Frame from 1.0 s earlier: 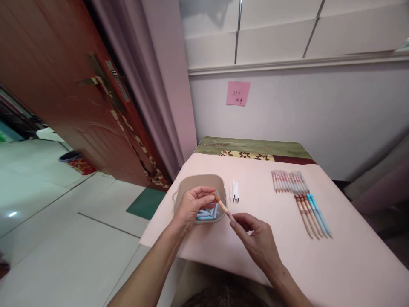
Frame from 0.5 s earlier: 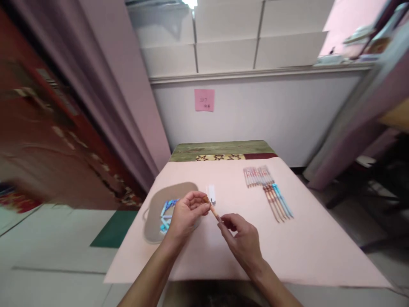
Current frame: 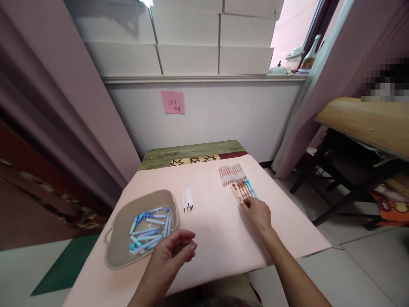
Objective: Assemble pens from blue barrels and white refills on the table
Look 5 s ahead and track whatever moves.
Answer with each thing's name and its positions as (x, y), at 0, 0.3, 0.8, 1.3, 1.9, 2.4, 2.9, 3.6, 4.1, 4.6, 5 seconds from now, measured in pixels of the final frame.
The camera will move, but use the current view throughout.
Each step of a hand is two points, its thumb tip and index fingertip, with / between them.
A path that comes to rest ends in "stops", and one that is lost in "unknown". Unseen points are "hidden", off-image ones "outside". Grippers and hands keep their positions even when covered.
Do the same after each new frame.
blue upper pen barrel: hidden hidden hidden hidden hidden hidden hidden (146, 199) (107, 214) (114, 218) (92, 216)
left hand: (196, 243)/(195, 238) (187, 244)/(187, 239) (153, 250)/(165, 240) (154, 224)/(156, 219) (132, 200)/(138, 200) (155, 206)/(160, 206) (150, 197)/(158, 198) (147, 192)/(150, 193) (107, 211)/(106, 209) (118, 210)/(121, 215) (95, 211)/(96, 214)
right hand: (245, 204)/(245, 205) (244, 199)/(244, 202) (221, 205)/(223, 203) (197, 202)/(199, 203) (189, 201)/(192, 204) (190, 200)/(192, 203) (156, 199)/(156, 195) (148, 203)/(149, 204) (168, 185)/(167, 187) (159, 212)/(159, 212) (150, 209)/(150, 211)

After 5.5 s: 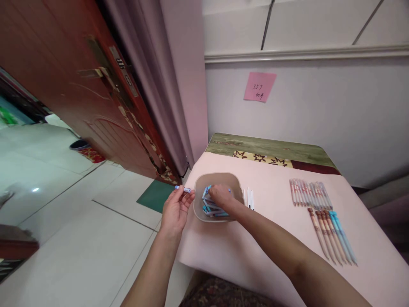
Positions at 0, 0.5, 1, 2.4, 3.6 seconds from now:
blue upper pen barrel: (183, 188) (188, 190) (188, 190) (208, 189) (197, 188)
left hand: (183, 187)/(182, 189) (189, 189)/(189, 190) (189, 189)/(189, 190) (201, 189)/(205, 188) (193, 186)/(195, 187)
right hand: (211, 197)/(212, 194) (215, 200)/(213, 197) (206, 210)/(206, 207) (231, 194)/(230, 195) (216, 198)/(215, 198)

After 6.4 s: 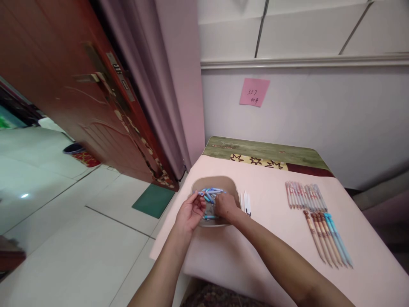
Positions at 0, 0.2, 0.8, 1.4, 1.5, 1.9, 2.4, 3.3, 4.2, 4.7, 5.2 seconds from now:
blue upper pen barrel: (202, 194) (204, 193) (215, 198) (204, 189) (196, 189) (200, 192) (204, 190) (216, 200) (203, 208) (176, 205) (194, 199)
left hand: (198, 193)/(199, 192) (200, 193)/(201, 193) (212, 196)/(213, 196) (201, 190)/(203, 189) (195, 191)/(197, 186) (196, 193)/(199, 188) (201, 190)/(203, 189) (212, 199)/(215, 199) (208, 210)/(208, 201) (189, 199)/(188, 196) (209, 193)/(208, 194)
right hand: (219, 205)/(218, 203) (221, 197)/(220, 197) (221, 201)/(221, 203) (221, 186)/(222, 189) (224, 186)/(223, 188) (214, 202)/(212, 205) (216, 195)/(215, 196) (217, 202)/(215, 198) (230, 195)/(229, 195) (216, 191)/(217, 188) (217, 192)/(215, 195)

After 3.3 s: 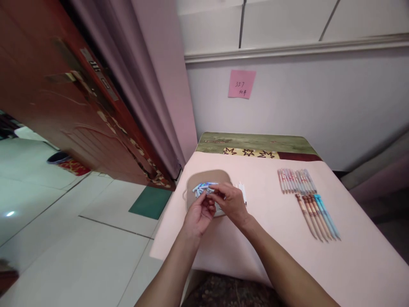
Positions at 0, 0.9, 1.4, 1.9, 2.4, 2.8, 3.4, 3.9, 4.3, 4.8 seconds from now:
blue upper pen barrel: (209, 192) (197, 201) (169, 201) (188, 193) (202, 189) (206, 187) (214, 191) (215, 196) (212, 193) (223, 187)
pale blue lower pen barrel: hidden hidden hidden (209, 181) (215, 184) (219, 181) (228, 188) (229, 190) (227, 189) (255, 186)
white pen refill: hidden hidden hidden hidden hidden (245, 192) (252, 177) (235, 177) (224, 176) (237, 182)
left hand: (206, 192)/(208, 192) (202, 202)/(202, 194) (182, 194)/(181, 191) (201, 186)/(201, 187) (214, 183)/(214, 185) (219, 182)/(215, 180) (230, 186)/(226, 185) (231, 192)/(231, 190) (229, 188)/(227, 187) (229, 192)/(228, 187)
right hand: (211, 193)/(208, 191) (223, 186)/(222, 186) (210, 185)/(211, 182) (210, 185)/(208, 188) (221, 189)/(219, 193) (249, 191)/(252, 198) (250, 176)/(250, 184) (235, 172)/(238, 176) (234, 192)/(235, 186) (254, 188)/(252, 184)

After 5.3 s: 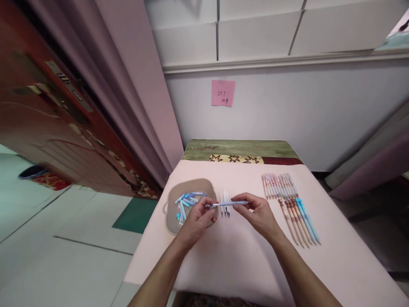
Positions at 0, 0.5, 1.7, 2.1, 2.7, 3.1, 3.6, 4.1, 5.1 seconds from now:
blue upper pen barrel: (208, 206) (202, 209) (204, 199) (204, 199) (205, 198) (204, 200) (213, 206) (190, 211) (168, 202)
pale blue lower pen barrel: (236, 203) (233, 209) (225, 211) (224, 211) (220, 210) (218, 214) (222, 220) (203, 232) (168, 227)
left hand: (217, 209)/(218, 206) (211, 209)/(206, 208) (211, 199)/(212, 199) (210, 199)/(210, 198) (212, 201)/(213, 199) (213, 204)/(213, 202) (221, 210)/(219, 209) (196, 215)/(197, 210) (170, 209)/(177, 204)
right hand: (234, 205)/(233, 202) (233, 212)/(228, 210) (226, 214)/(226, 213) (221, 215)/(225, 210) (227, 210)/(224, 222) (219, 218)/(221, 224) (225, 224)/(226, 224) (223, 224)/(222, 222) (180, 181)/(181, 178)

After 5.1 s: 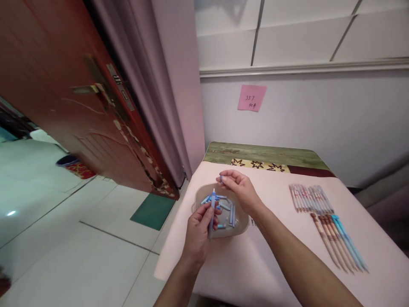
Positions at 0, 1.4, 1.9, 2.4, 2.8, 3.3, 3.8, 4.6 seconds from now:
blue upper pen barrel: (213, 200) (239, 225) (275, 244) (311, 247) (339, 231) (336, 229) (330, 234) (330, 234)
pale blue lower pen barrel: (212, 225) (238, 268) (287, 290) (318, 273) (339, 244) (336, 240) (337, 247) (339, 262)
small blue pen topper: (219, 179) (232, 196) (252, 204) (281, 218) (321, 214) (322, 214) (321, 219) (321, 219)
left hand: (214, 208)/(217, 203) (232, 222)/(234, 215) (263, 239)/(260, 229) (299, 249)/(291, 238) (298, 255)/(291, 249) (292, 259)/(286, 256) (246, 250)/(243, 247) (208, 206)/(210, 206)
right hand: (222, 180)/(219, 177) (237, 200)/(230, 191) (276, 239)/(275, 233) (302, 264)/(299, 263) (338, 247)/(336, 246) (341, 245)/(335, 242) (311, 232)/(313, 234) (242, 233)/(240, 233)

